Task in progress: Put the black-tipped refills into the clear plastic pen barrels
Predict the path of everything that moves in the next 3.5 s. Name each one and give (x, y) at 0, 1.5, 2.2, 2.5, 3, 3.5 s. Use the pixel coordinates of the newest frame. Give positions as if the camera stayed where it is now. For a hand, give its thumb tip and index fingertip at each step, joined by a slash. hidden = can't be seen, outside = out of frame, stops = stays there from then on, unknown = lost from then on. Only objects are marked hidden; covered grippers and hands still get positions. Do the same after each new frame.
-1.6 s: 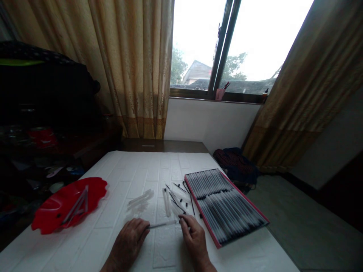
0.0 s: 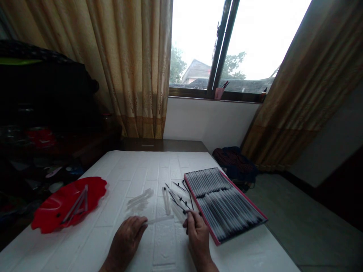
clear plastic pen barrel: (159, 219) (181, 214) (180, 211) hidden hidden hidden
left hand: (146, 227)/(147, 221) (142, 222)/(145, 215) (137, 222)/(139, 213) stops
right hand: (189, 214)/(186, 213) (190, 218)/(187, 211) (191, 221)/(186, 216) (205, 219)/(200, 214) (232, 219)/(231, 214) (231, 219)/(230, 220)

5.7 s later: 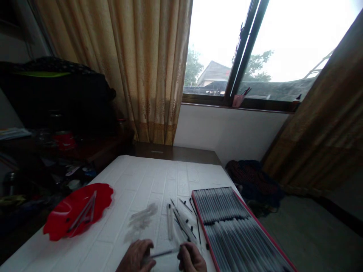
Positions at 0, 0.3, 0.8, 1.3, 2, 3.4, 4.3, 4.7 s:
clear plastic pen barrel: (164, 253) (163, 250) (163, 242) (163, 242) (165, 240) (168, 236) (166, 230) (167, 228)
black-tipped pen refill: (164, 253) (163, 250) (163, 242) (163, 242) (165, 240) (168, 236) (166, 230) (167, 228)
left hand: (153, 260)/(154, 247) (152, 257)/(152, 249) (154, 249)/(154, 240) (154, 250)/(156, 239) (153, 246)/(154, 241) (158, 241)/(159, 234) (156, 232)/(155, 240) (157, 233)/(156, 239)
right hand: (183, 245)/(179, 247) (182, 247)/(179, 248) (178, 242)/(175, 238) (179, 240)/(177, 236) (181, 239)/(178, 234) (185, 234)/(183, 231) (197, 222)/(193, 219) (197, 222)/(192, 217)

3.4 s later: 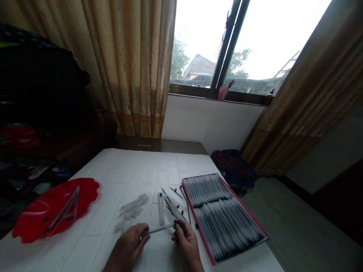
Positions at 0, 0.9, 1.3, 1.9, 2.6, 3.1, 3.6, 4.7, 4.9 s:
clear plastic pen barrel: (159, 229) (157, 223) (158, 221) (157, 228) (155, 220) (149, 217) (157, 227) (166, 209) (173, 210)
black-tipped pen refill: (159, 229) (157, 223) (158, 221) (158, 227) (173, 215) (176, 206) (173, 206) hidden hidden
left hand: (148, 236)/(149, 228) (146, 227)/(146, 234) (147, 228)/(147, 233) (148, 231)/(149, 232) (144, 226)/(144, 224) (141, 222)/(141, 219) (148, 231)/(149, 227) (129, 211)/(127, 223) (133, 204)/(133, 203)
right hand: (176, 224)/(174, 222) (187, 210)/(183, 208) (187, 210)/(182, 206) (169, 219)/(168, 224) (190, 208)/(188, 210) (184, 212)/(183, 211) (169, 216)/(166, 230) (180, 215)/(175, 211) (181, 214)/(177, 210)

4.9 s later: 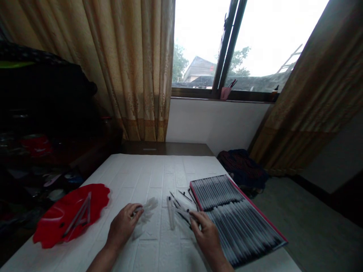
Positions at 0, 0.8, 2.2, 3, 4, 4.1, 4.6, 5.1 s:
clear pen with black refill: hidden hidden (203, 216) (185, 230) (169, 230) (169, 232) (170, 237) (169, 228)
left hand: (143, 209)/(143, 208) (128, 212)/(130, 210) (131, 215)/(133, 212) (146, 195)/(146, 191) (152, 237)/(154, 231) (151, 239)/(154, 232) (153, 240)/(153, 244) (154, 232)/(154, 225)
right hand: (192, 218)/(187, 214) (199, 217)/(196, 210) (210, 224)/(205, 218) (194, 237)/(187, 229) (191, 224)/(185, 233) (190, 226)/(186, 237) (187, 232)/(186, 236) (187, 224)/(186, 227)

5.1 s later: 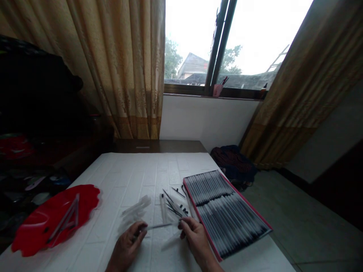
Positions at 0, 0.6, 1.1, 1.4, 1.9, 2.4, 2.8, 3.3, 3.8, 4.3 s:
clear pen with black refill: (161, 226) (160, 227) (159, 228) (159, 229) (158, 232) (159, 233) (159, 234) (168, 223) (168, 224) (168, 234)
left hand: (146, 231)/(146, 224) (147, 234)/(147, 226) (148, 236)/(148, 226) (145, 232)/(147, 237) (145, 234)/(148, 234) (149, 238)/(150, 239) (145, 234)/(142, 249) (151, 230)/(152, 225) (155, 235)/(154, 218) (158, 240)/(157, 248)
right hand: (179, 220)/(178, 223) (180, 221)/(179, 221) (181, 222)/(179, 222) (180, 225)/(179, 222) (179, 227)/(177, 224) (179, 226)/(178, 225) (182, 225)/(181, 223) (186, 221)/(185, 217) (186, 222)/(184, 219) (183, 224)/(181, 225)

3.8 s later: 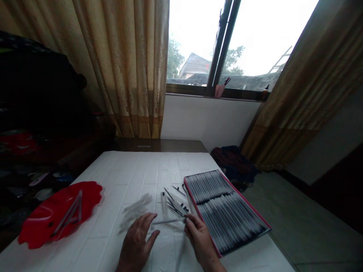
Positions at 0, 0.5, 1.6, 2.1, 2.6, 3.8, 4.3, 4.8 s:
clear pen with black refill: (169, 221) (169, 231) (161, 231) (166, 225) (167, 224) (154, 215) stops
left hand: (156, 231)/(155, 215) (159, 236)/(158, 244) (159, 229)/(154, 250) (160, 227)/(155, 242) (160, 230)/(154, 242) (153, 229)/(155, 220) (152, 234)/(155, 221) (151, 232)/(152, 221)
right hand: (186, 219)/(185, 216) (184, 222)/(182, 222) (188, 211)/(185, 210) (183, 213)/(181, 210) (187, 207)/(186, 212) (175, 235)/(168, 222) (225, 217)/(219, 215) (228, 229)/(227, 229)

